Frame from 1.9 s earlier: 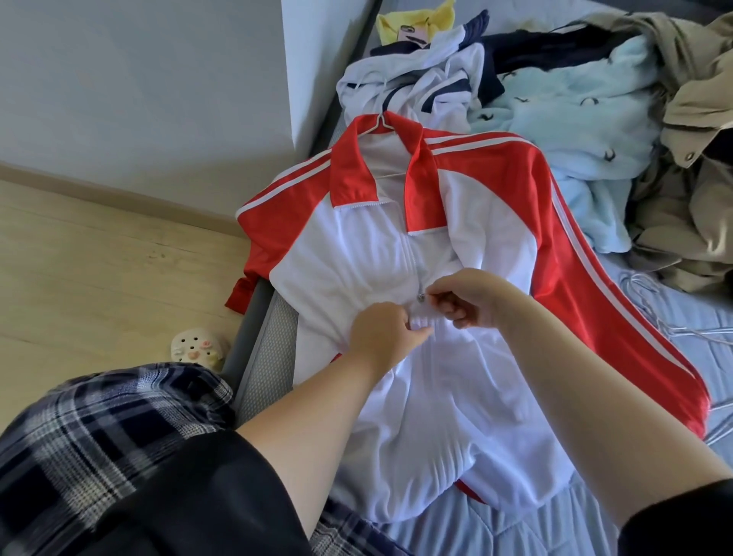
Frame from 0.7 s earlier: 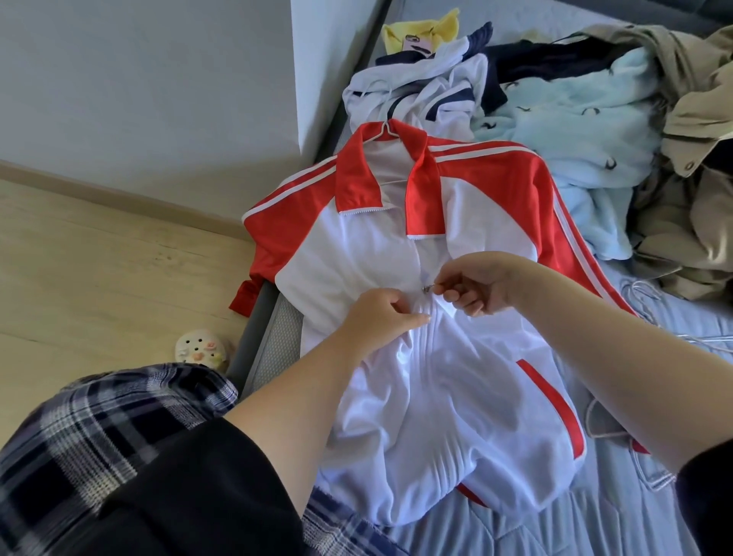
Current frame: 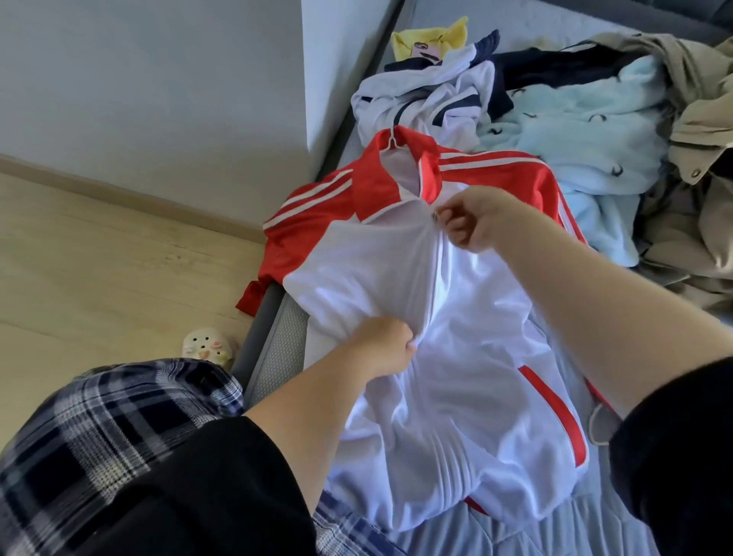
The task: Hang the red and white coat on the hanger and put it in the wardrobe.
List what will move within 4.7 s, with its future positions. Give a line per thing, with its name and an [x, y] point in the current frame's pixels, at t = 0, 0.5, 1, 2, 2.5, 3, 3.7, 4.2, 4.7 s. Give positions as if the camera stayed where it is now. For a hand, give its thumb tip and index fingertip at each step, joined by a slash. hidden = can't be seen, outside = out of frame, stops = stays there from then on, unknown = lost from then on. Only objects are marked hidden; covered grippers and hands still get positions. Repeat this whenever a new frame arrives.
red and white jacket on a white hanger: [426, 327] [420, 326] [418, 324] [408, 320] [279, 211] hidden outside outside outside
left hand: [412, 338]/[394, 350] [417, 238]/[399, 257] [376, 275]/[366, 287] [367, 229]/[366, 249] outside unknown
right hand: [438, 218]/[438, 214] [428, 211]/[426, 220] [413, 157]/[405, 154] [423, 154]/[439, 184] outside unknown

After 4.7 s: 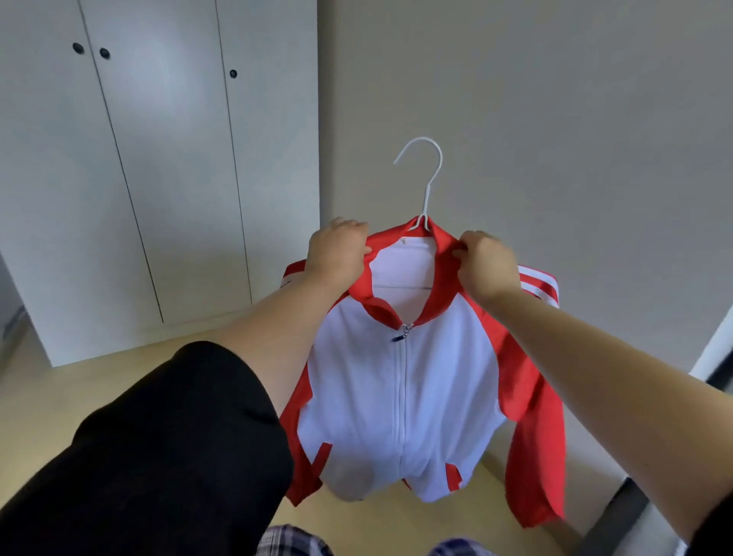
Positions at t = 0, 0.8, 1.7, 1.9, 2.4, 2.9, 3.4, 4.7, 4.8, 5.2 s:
red and white jacket on a white hanger: [407, 384] [321, 290] [246, 203] [221, 201] [191, 184] [172, 185] [170, 186] outside outside [51, 204]
white wardrobe door with black knob: [69, 178] [69, 178] [69, 178] [69, 178] [69, 178] outside outside outside stops
left hand: [364, 239]/[356, 239] [285, 168]/[278, 172] [203, 87]/[204, 91] [168, 87]/[173, 87] [77, 57]/[74, 50] [85, 52]/[83, 52] [60, 42]/[55, 33] outside outside outside
right hand: [464, 251]/[465, 255] [341, 176]/[341, 180] [224, 51]/[230, 66] [198, 56]/[201, 67] [137, 63]/[141, 69] [131, 64]/[133, 71] [106, 49]/[114, 62] outside outside [4, 49]/[0, 50]

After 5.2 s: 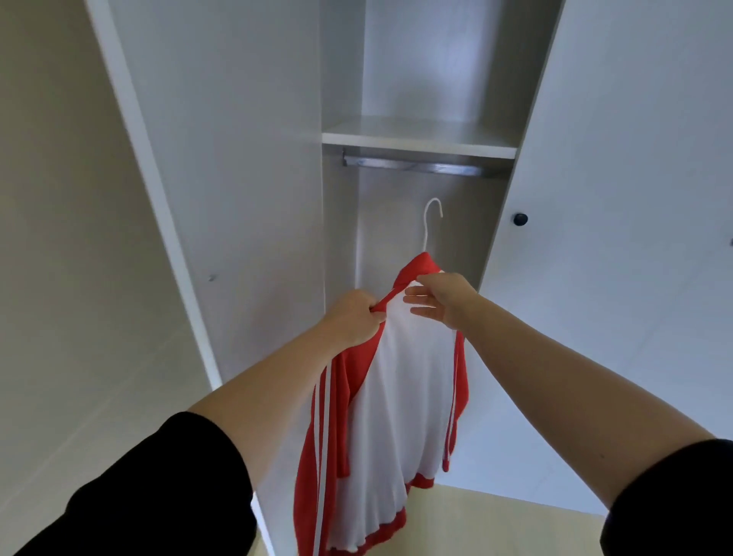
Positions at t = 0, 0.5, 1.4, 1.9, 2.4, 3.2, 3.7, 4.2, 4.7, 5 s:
red and white jacket on a white hanger: [384, 413] [396, 353] [353, 297] [359, 310] [358, 287] stops
white wardrobe door with black knob: [619, 252] [619, 252] [619, 252] [619, 252] [612, 233] outside outside outside outside outside
left hand: [383, 309]/[378, 325] [398, 257]/[395, 269] [364, 214]/[361, 222] [390, 238]/[396, 229] [497, 279]/[490, 278] [699, 412]/[687, 415] outside outside outside outside
right hand: [416, 282]/[411, 282] [431, 237]/[427, 236] [401, 209]/[398, 210] [454, 197]/[444, 198] [546, 232]/[537, 225] outside outside outside outside outside

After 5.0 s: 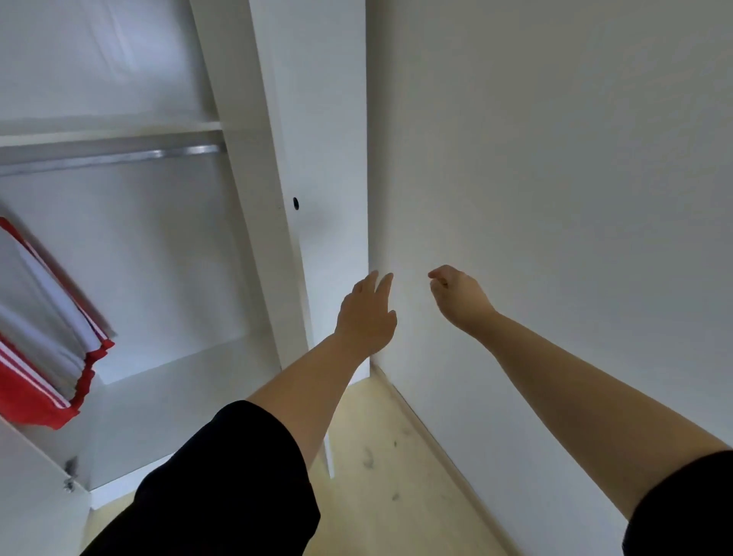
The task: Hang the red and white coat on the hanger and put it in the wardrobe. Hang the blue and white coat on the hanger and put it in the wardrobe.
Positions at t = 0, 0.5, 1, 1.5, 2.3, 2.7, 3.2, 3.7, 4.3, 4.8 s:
left hand: [390, 306]/[385, 270] [707, 461]/[713, 394] outside outside outside outside outside outside outside outside
right hand: [438, 280]/[431, 275] outside outside outside outside outside outside outside outside outside

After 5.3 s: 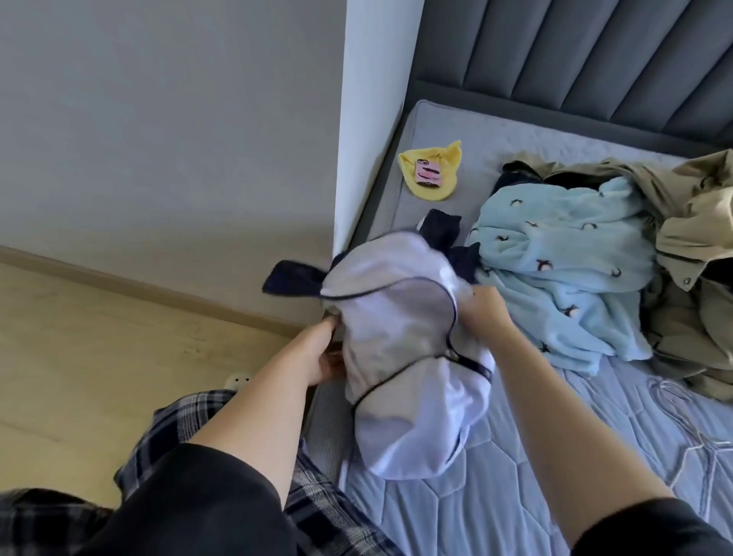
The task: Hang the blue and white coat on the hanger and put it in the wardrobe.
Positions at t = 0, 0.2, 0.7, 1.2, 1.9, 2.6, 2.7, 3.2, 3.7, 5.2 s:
navy and white zip jacket: [410, 344] [412, 360] [415, 375] [420, 385] [410, 388] [405, 391] [409, 394] [408, 400] [401, 369] outside
left hand: [349, 311]/[363, 327] [353, 322]/[358, 323] [326, 317]/[332, 297] [358, 305]/[369, 293] [310, 321]/[312, 323] [313, 336]/[308, 338] [329, 333]/[310, 339] [327, 279]/[307, 286] [322, 268]/[282, 268] outside
right hand: [457, 300]/[456, 310] [461, 337]/[475, 315] [433, 341]/[429, 343] [442, 295]/[437, 300] [476, 313]/[475, 298] [373, 305]/[372, 307] [372, 307]/[373, 313] [331, 296]/[340, 304] [383, 247]/[394, 257] outside

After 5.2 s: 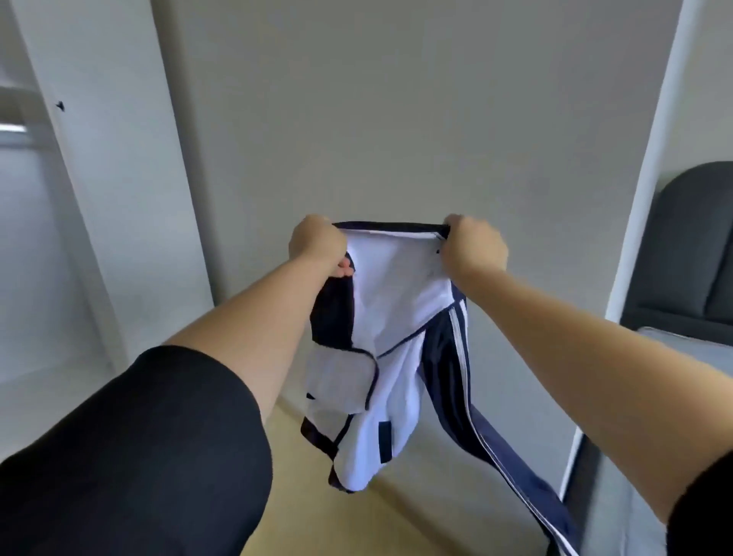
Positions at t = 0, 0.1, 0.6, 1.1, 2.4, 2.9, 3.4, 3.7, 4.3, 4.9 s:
navy and white zip jacket: [384, 344] [369, 362] [380, 447] [402, 469] [458, 472] [441, 464] [442, 444] [470, 454] outside outside
left hand: [331, 251]/[345, 258] [335, 267]/[344, 279] [328, 333]/[328, 332] [347, 377]/[346, 371] [442, 432]/[439, 398] [356, 359]/[358, 368] [364, 374]/[361, 364] [378, 317]/[379, 308] [654, 202]/[654, 166] [628, 483]/[629, 479]
right hand: [458, 251]/[452, 256] [445, 281]/[441, 296] [429, 350]/[429, 345] [444, 371]/[446, 374] [457, 331]/[455, 339] [508, 355]/[497, 361] [490, 332]/[499, 343] [528, 309]/[543, 323] outside outside

